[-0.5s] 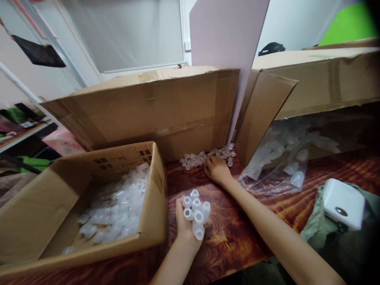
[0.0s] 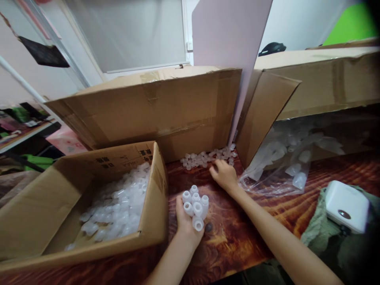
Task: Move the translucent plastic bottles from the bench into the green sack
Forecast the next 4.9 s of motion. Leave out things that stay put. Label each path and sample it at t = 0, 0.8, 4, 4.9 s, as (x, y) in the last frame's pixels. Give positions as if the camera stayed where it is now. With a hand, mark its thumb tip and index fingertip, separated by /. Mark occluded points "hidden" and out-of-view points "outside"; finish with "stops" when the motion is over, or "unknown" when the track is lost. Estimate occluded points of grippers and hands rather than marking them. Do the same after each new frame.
bunch of translucent plastic bottles: (196, 207) (203, 201) hidden hidden
handful of small translucent caps: hidden (240, 215) hidden (232, 236)
left hand: (186, 193)/(194, 197) (195, 185)/(200, 190) unknown
right hand: (209, 164)/(211, 165) (230, 193)/(229, 191) (219, 226)/(233, 240) (217, 228)/(220, 218)

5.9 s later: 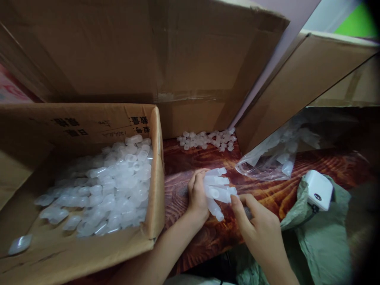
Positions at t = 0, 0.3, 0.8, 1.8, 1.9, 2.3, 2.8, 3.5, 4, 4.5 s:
handful of small translucent caps: (248, 212) (250, 212) (253, 213) hidden hidden hidden (246, 171) hidden hidden hidden
right hand: (233, 198)/(234, 210) (231, 194)/(239, 213) (242, 205)/(239, 209) (232, 177)/(227, 171) (233, 177)/(227, 170) (229, 172)/(236, 179) (232, 172)/(233, 173) (232, 167)/(237, 175) (222, 165)/(229, 176) (218, 165)/(226, 177)

